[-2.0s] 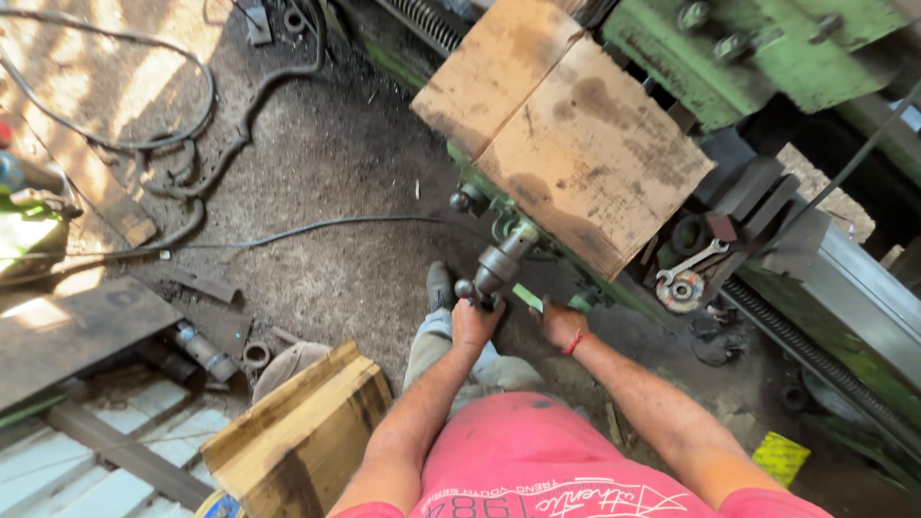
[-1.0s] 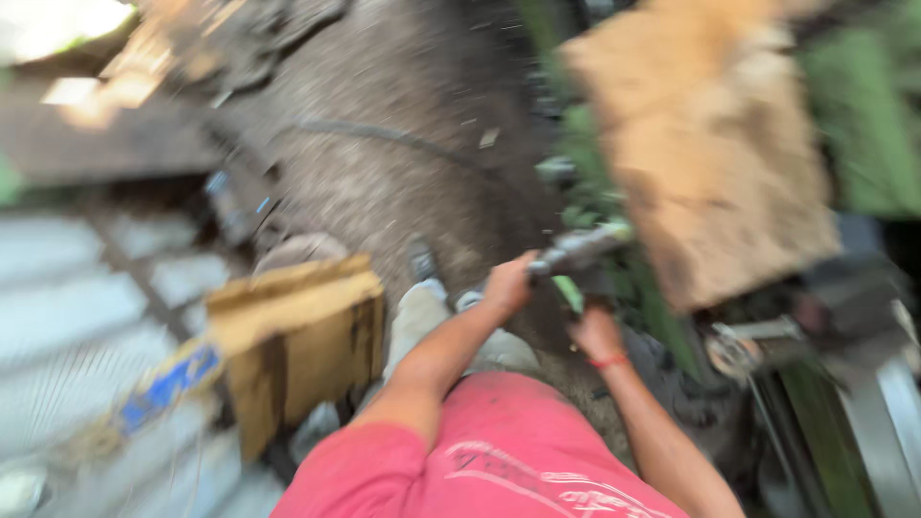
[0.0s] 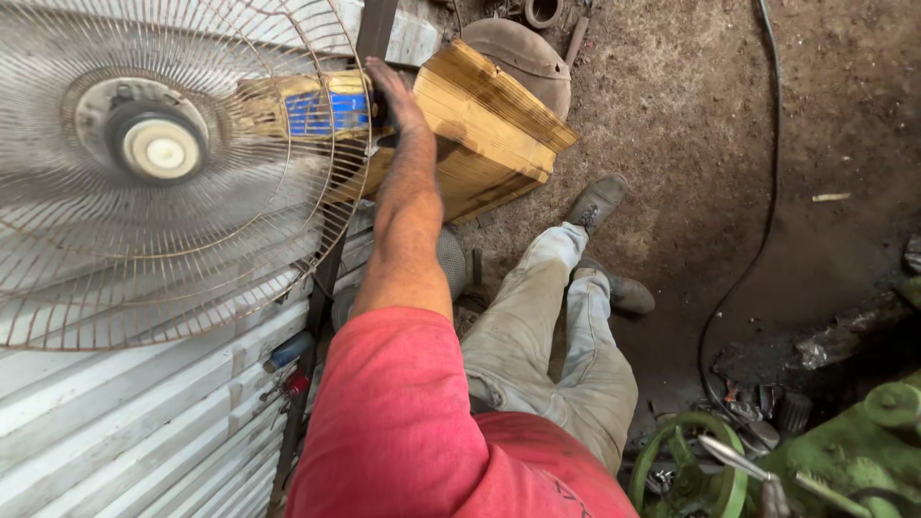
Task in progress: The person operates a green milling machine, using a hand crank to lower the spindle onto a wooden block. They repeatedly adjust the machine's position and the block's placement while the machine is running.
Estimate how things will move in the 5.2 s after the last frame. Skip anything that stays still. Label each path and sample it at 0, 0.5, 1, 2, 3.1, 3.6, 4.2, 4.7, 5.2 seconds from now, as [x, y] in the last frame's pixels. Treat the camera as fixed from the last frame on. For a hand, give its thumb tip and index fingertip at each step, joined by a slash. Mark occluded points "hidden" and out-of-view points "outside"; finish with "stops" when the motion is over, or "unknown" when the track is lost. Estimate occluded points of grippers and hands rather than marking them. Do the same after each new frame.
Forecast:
metal ball crank handle: [763, 482] [763, 482] [763, 482] [763, 482] [811, 463] [806, 476] [765, 440] [775, 469] [794, 487]
left hand: [411, 137]/[401, 73] [416, 137]/[418, 91] [410, 138]/[416, 98] [830, 440]/[820, 392] [810, 477]/[823, 447] [800, 498]/[827, 472] [786, 460]/[803, 397] [789, 467]/[783, 419] [816, 480]/[790, 438]

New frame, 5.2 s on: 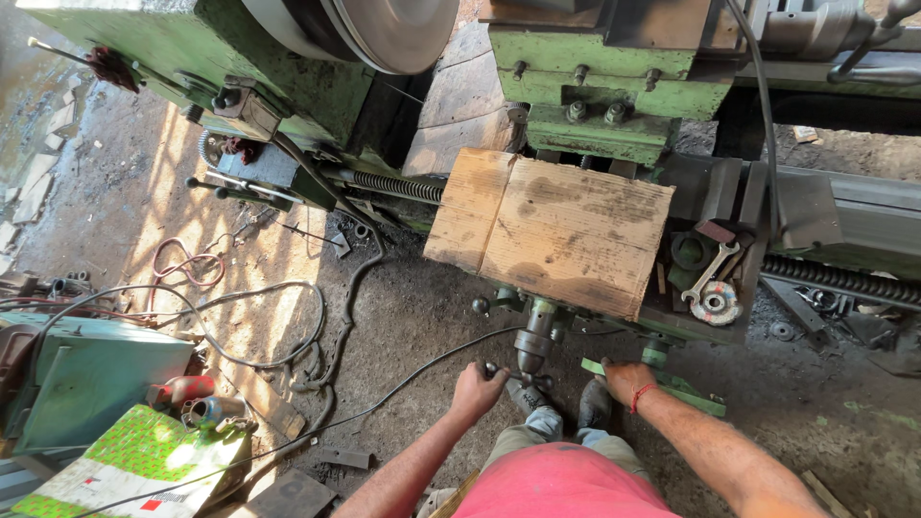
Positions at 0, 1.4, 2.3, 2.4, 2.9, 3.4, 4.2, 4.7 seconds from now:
metal ball crank handle: [520, 377] [521, 384] [519, 373] [519, 373] [513, 371] [516, 373] [507, 371] [532, 356]
left hand: [506, 370]/[491, 382] [529, 373]/[533, 384] [545, 372]/[554, 389] [545, 371]/[552, 389] [565, 378]/[555, 380] [564, 372]/[550, 373] [547, 368]/[541, 374] [546, 345]/[541, 354]
right hand: [592, 373]/[604, 359] [589, 375]/[600, 361] [582, 370]/[593, 354] [582, 371]/[594, 355] [594, 366]/[601, 357] [602, 365]/[603, 356] [581, 352]/[589, 351] [592, 370]/[609, 359]

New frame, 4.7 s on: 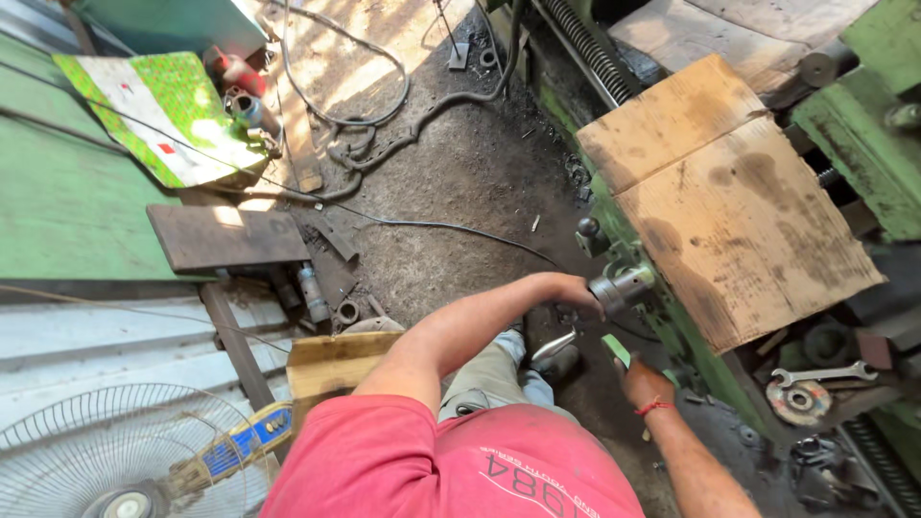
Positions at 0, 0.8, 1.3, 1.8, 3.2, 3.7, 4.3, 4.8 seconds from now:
metal ball crank handle: [578, 309] [586, 313] [592, 311] [597, 301] [581, 302] [562, 310] [564, 308] [548, 307]
left hand: [603, 313]/[587, 314] [628, 320]/[609, 319] [634, 315]/[610, 305] [624, 319]/[610, 312] [613, 315]/[586, 288] [563, 298]/[545, 293] [563, 298]/[536, 280] [563, 280]/[556, 311]
right hand: [614, 359]/[633, 362] [614, 353]/[635, 350] [618, 351]/[644, 342] [619, 346]/[642, 343] [627, 352]/[644, 352] [610, 351]/[629, 351] stops

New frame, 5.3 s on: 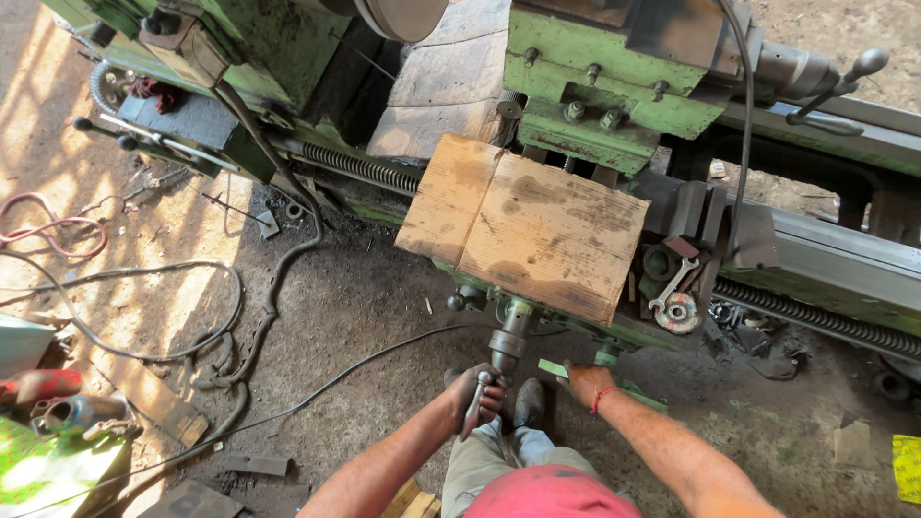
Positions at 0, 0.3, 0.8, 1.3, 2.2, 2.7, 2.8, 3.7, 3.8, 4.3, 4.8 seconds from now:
metal ball crank handle: [488, 386] [501, 387] [501, 381] [497, 376] [490, 380] [493, 376] [495, 377] [480, 383] [476, 383] [478, 362] [476, 370]
left hand: [498, 372]/[494, 383] [504, 371]/[503, 386] [515, 373]/[521, 385] [517, 373]/[522, 391] [537, 383]/[519, 391] [527, 376]/[516, 391] [525, 374]/[514, 388] [497, 362]/[490, 374] [504, 365]/[498, 376] [505, 365]/[487, 363] [498, 359]/[480, 354]

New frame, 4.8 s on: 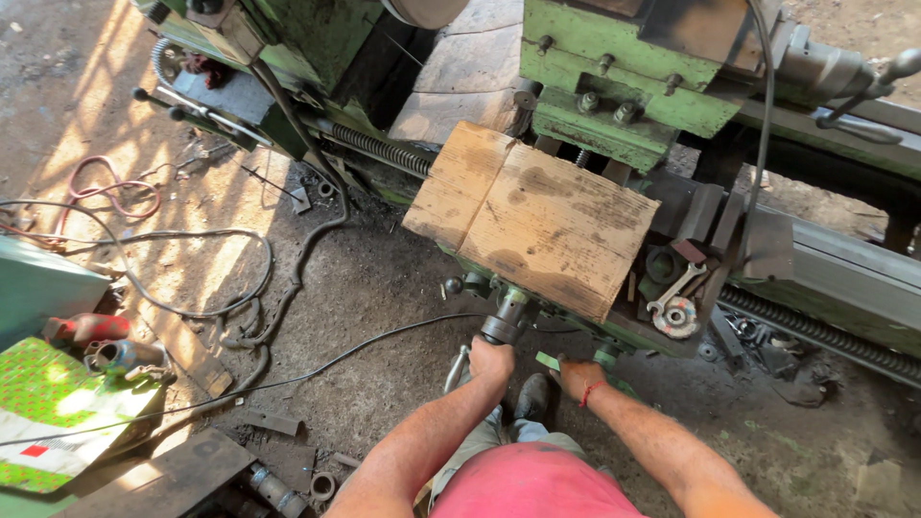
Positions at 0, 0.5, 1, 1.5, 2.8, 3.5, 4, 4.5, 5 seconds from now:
metal ball crank handle: [481, 357] [485, 361] [487, 358] [495, 351] [539, 353] [531, 347] [518, 349] [507, 343] [511, 344]
left hand: [503, 348]/[487, 343] [506, 359]/[485, 345] [510, 355]/[497, 351] [514, 345]/[496, 336] [525, 341]/[516, 349] [527, 339]/[498, 334] [502, 319]/[511, 352] [494, 319]/[521, 347] [505, 319]/[534, 350]
right hand: [548, 371]/[560, 361] [553, 364]/[559, 358] [553, 372]/[572, 374] [531, 371]/[547, 350] [615, 359]/[614, 350] [594, 360]/[611, 354] [588, 359]/[604, 364] [583, 360]/[596, 355] [584, 360]/[596, 355]

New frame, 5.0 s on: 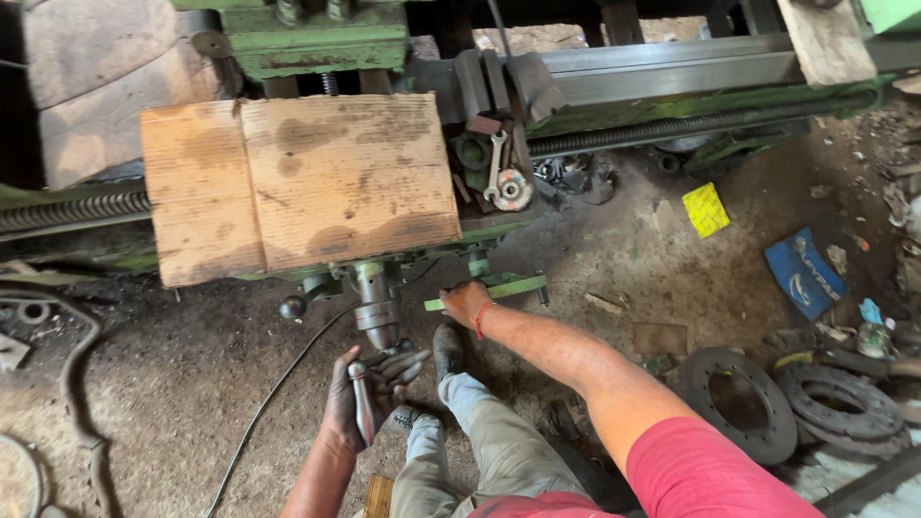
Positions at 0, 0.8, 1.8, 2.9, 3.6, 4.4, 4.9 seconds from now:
metal ball crank handle: [380, 361] [383, 361] [383, 355] [393, 354] [393, 355] [365, 378] [359, 369]
left hand: [355, 344]/[404, 346] [388, 341]/[407, 352] [428, 328]/[414, 351] [430, 332]/[429, 347] [416, 339]/[412, 348] [383, 346]/[365, 362] [382, 349]/[357, 357]
right hand: [445, 309]/[450, 297] [434, 307]/[442, 300] [432, 313]/[435, 301] [442, 313]/[447, 301] [443, 310]/[447, 301] [420, 330]/[425, 317] [421, 332]/[426, 318]

